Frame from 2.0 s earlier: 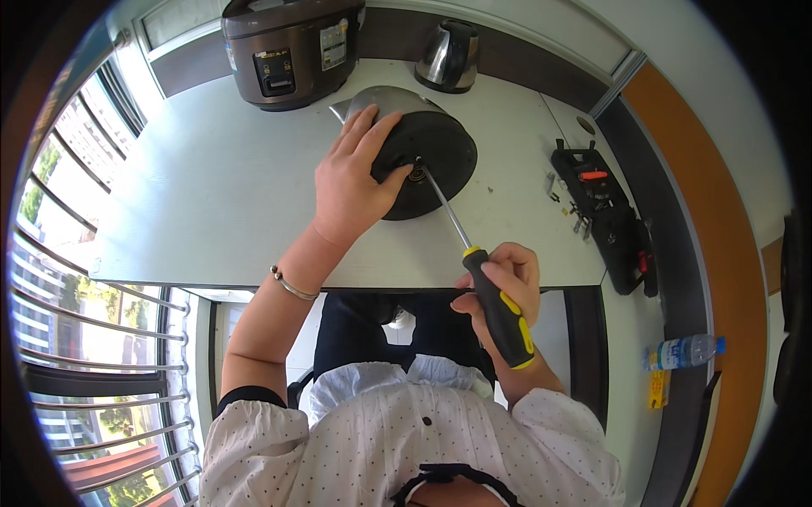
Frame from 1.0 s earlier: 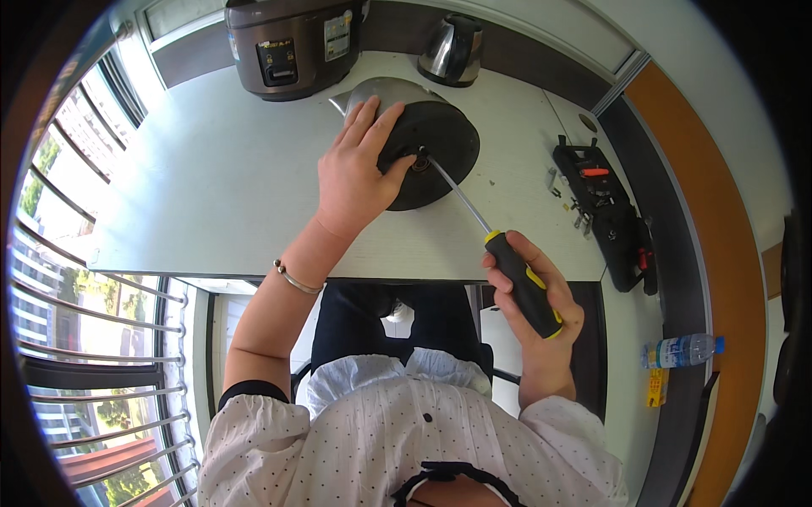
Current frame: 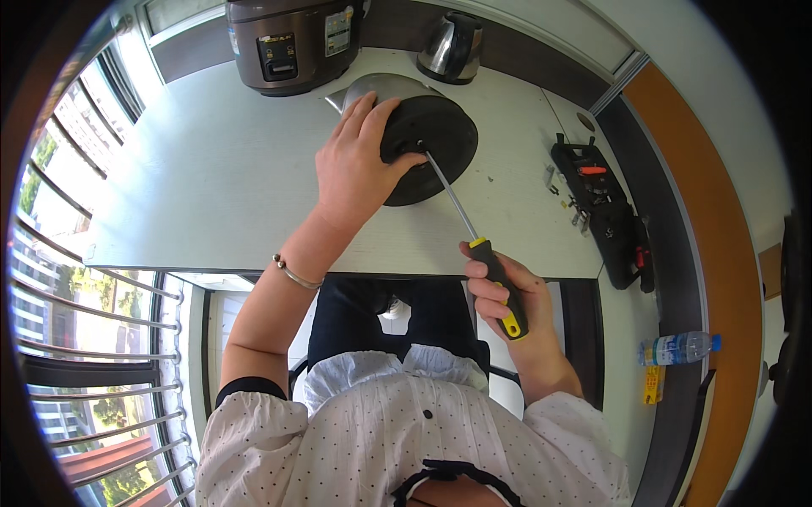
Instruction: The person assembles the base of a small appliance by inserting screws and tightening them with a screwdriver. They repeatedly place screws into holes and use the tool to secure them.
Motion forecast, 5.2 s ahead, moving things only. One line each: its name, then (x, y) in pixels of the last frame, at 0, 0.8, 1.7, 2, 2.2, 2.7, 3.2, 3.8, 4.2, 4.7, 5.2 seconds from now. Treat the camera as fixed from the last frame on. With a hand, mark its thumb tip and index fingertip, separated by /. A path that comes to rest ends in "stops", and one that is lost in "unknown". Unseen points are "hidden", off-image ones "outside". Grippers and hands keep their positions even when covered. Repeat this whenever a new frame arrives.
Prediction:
black and yellow screwdriver: (481, 248) (478, 247) (460, 253) (473, 246) (475, 249) (474, 245) (456, 245) (469, 259) (465, 256) (460, 252) (458, 251)
right hand: (505, 257)/(462, 246) (498, 241)/(461, 238) (456, 231)/(431, 237) (466, 215)/(439, 229) (472, 213)/(466, 216) (467, 205)/(458, 205) (446, 260)/(436, 224) (465, 283)/(472, 251) unknown

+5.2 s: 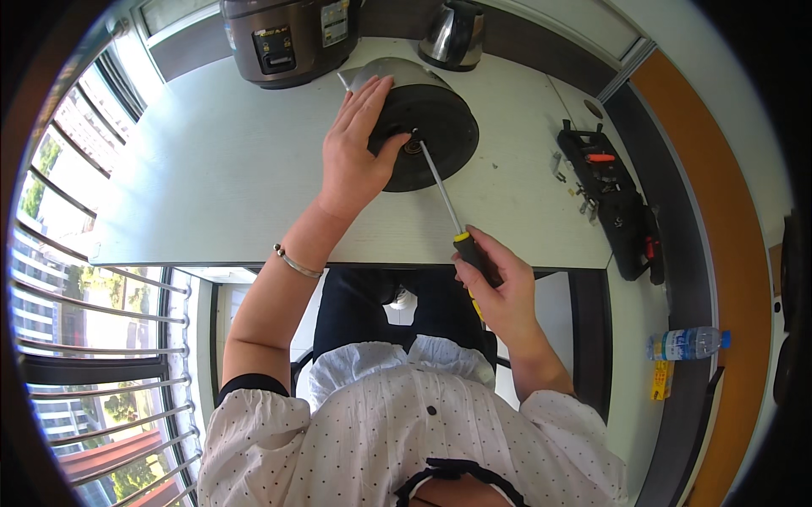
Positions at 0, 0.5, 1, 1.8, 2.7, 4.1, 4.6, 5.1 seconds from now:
steel kettle with black base: (415, 124) (404, 124) (415, 127) (408, 124) (417, 119) (408, 125) (410, 127) (385, 122)
black and yellow screwdriver: (463, 240) (444, 225) (438, 232) (443, 228) (467, 229) (463, 229) (461, 238) (452, 213)
left hand: (402, 133)/(393, 79) (374, 127)/(373, 84) (385, 126)/(385, 85) (380, 125)/(375, 85) (423, 172)/(442, 158) (381, 142)/(358, 86) (388, 144)/(366, 85) (354, 135)/(338, 83)
right hand: (459, 266)/(464, 232) (462, 235)/(436, 224) (444, 236)/(424, 229) (456, 217)/(424, 222) (484, 220)/(439, 228) (491, 260)/(465, 234) (470, 276)/(467, 235) (485, 232)/(452, 226)

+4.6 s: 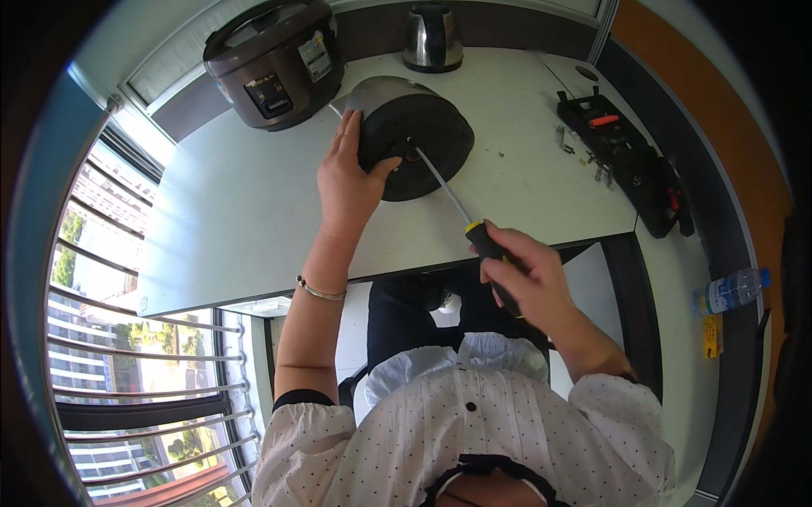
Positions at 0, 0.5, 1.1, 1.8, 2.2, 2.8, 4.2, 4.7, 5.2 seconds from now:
steel kettle with black base: (407, 138) (386, 138) (414, 130) (402, 130) (406, 134) stops
black and yellow screwdriver: (476, 231) (472, 209) (479, 208) (480, 221) (476, 221) (479, 221) (474, 224) (583, 206) (560, 159)
left hand: (392, 158)/(356, 110) (361, 157)/(332, 114) (396, 154)/(397, 102) (432, 173)/(437, 146) (388, 150)/(352, 104) (394, 152)/(359, 106) (395, 148)/(356, 106) (383, 149)/(349, 110) (387, 147)/(351, 107)
right hand: (492, 264)/(481, 226) (498, 219)/(466, 220) (500, 220)/(474, 216) (499, 273)/(495, 221) (494, 264)/(492, 219) (523, 244)/(485, 230) (498, 252)/(473, 233) (582, 234)/(590, 201) (563, 180)/(556, 157)

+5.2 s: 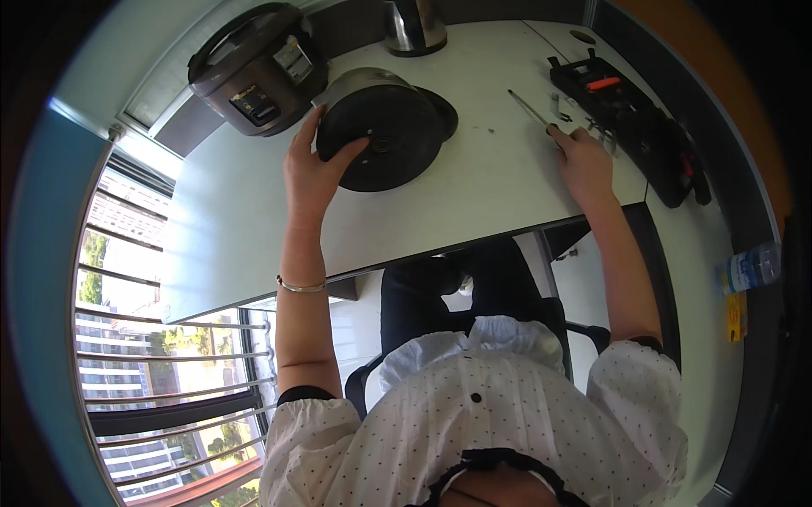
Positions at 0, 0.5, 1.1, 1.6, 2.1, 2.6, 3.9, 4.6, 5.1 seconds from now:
steel kettle with black base: (379, 129) (377, 134) (377, 132) (378, 133) (380, 125) (379, 125) (374, 148) (364, 152) (360, 153)
small metal screw: (490, 129) hidden hidden hidden (487, 128) (455, 107) (429, 156) (391, 159) (389, 159)
left hand: (363, 142)/(325, 108) (355, 147)/(321, 111) (350, 143)/(318, 110) (367, 149)/(320, 119) (365, 155)/(323, 129) (360, 162)/(325, 131) (356, 142)/(336, 103) (342, 152)/(315, 118) (337, 154)/(311, 119)
right hand: (562, 152)/(551, 127) (532, 145)/(534, 142) (487, 144)/(487, 142) (500, 141)/(503, 140) (490, 133)/(493, 132) (463, 106)/(462, 106) (435, 165)/(432, 160) (397, 165)/(397, 161) (395, 164)/(396, 160)

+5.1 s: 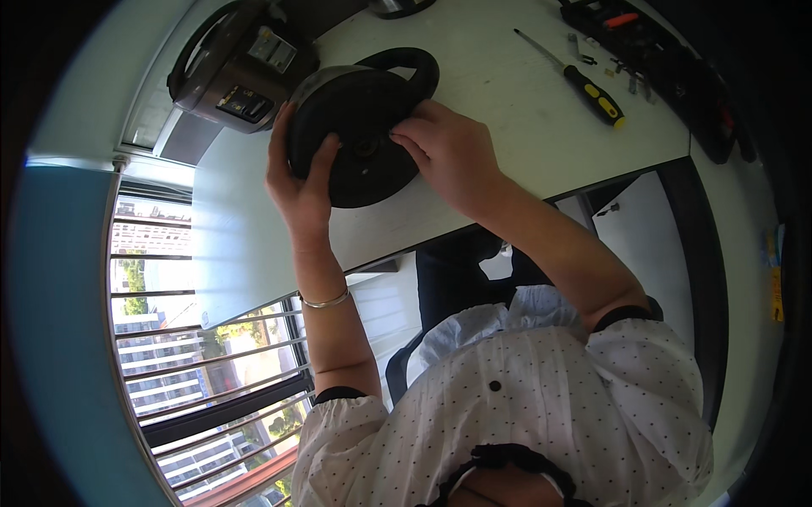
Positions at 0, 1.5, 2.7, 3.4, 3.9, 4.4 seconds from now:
steel kettle with black base: (358, 132) (369, 119) (348, 121) (360, 123) stops
left hand: (331, 139)/(295, 108) (358, 119)/(307, 103) (319, 107)/(285, 98) (363, 127)/(300, 96) (359, 132)/(292, 111) (355, 129)/(288, 114)
right hand: (400, 137)/(400, 133) (401, 136)/(419, 77) (379, 122)/(389, 59) (394, 131)/(401, 68) (393, 127)/(403, 65) (426, 114)/(439, 60)

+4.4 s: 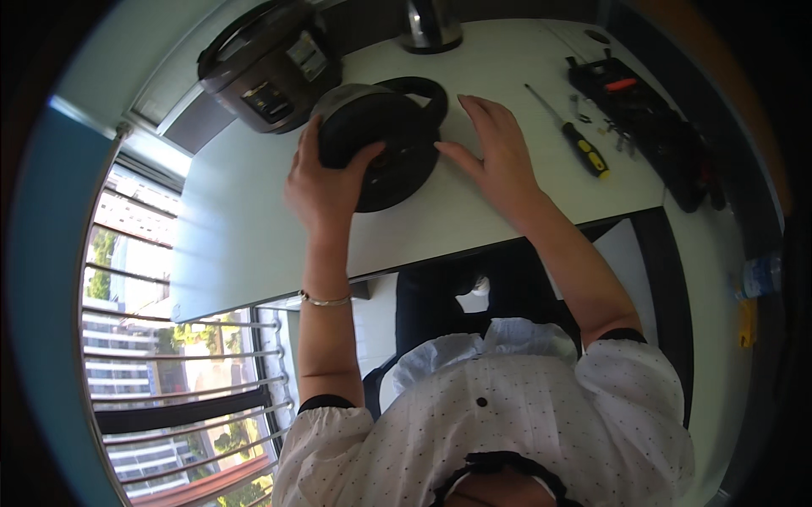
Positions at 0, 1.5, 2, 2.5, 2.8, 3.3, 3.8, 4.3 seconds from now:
black and yellow screwdriver: (568, 129) (519, 219) (496, 220) (494, 218) (493, 217) (492, 220) (487, 229) (487, 230)
left hand: (376, 148)/(318, 120) (374, 148)/(313, 127) (374, 149)/(313, 128) (375, 148)/(314, 127) (375, 148)/(314, 126) (386, 148)/(320, 126) (391, 148)/(326, 122) (393, 147)/(329, 117)
right hand: (442, 147)/(463, 101) (530, 248)/(533, 213) (507, 249)/(508, 214) unknown

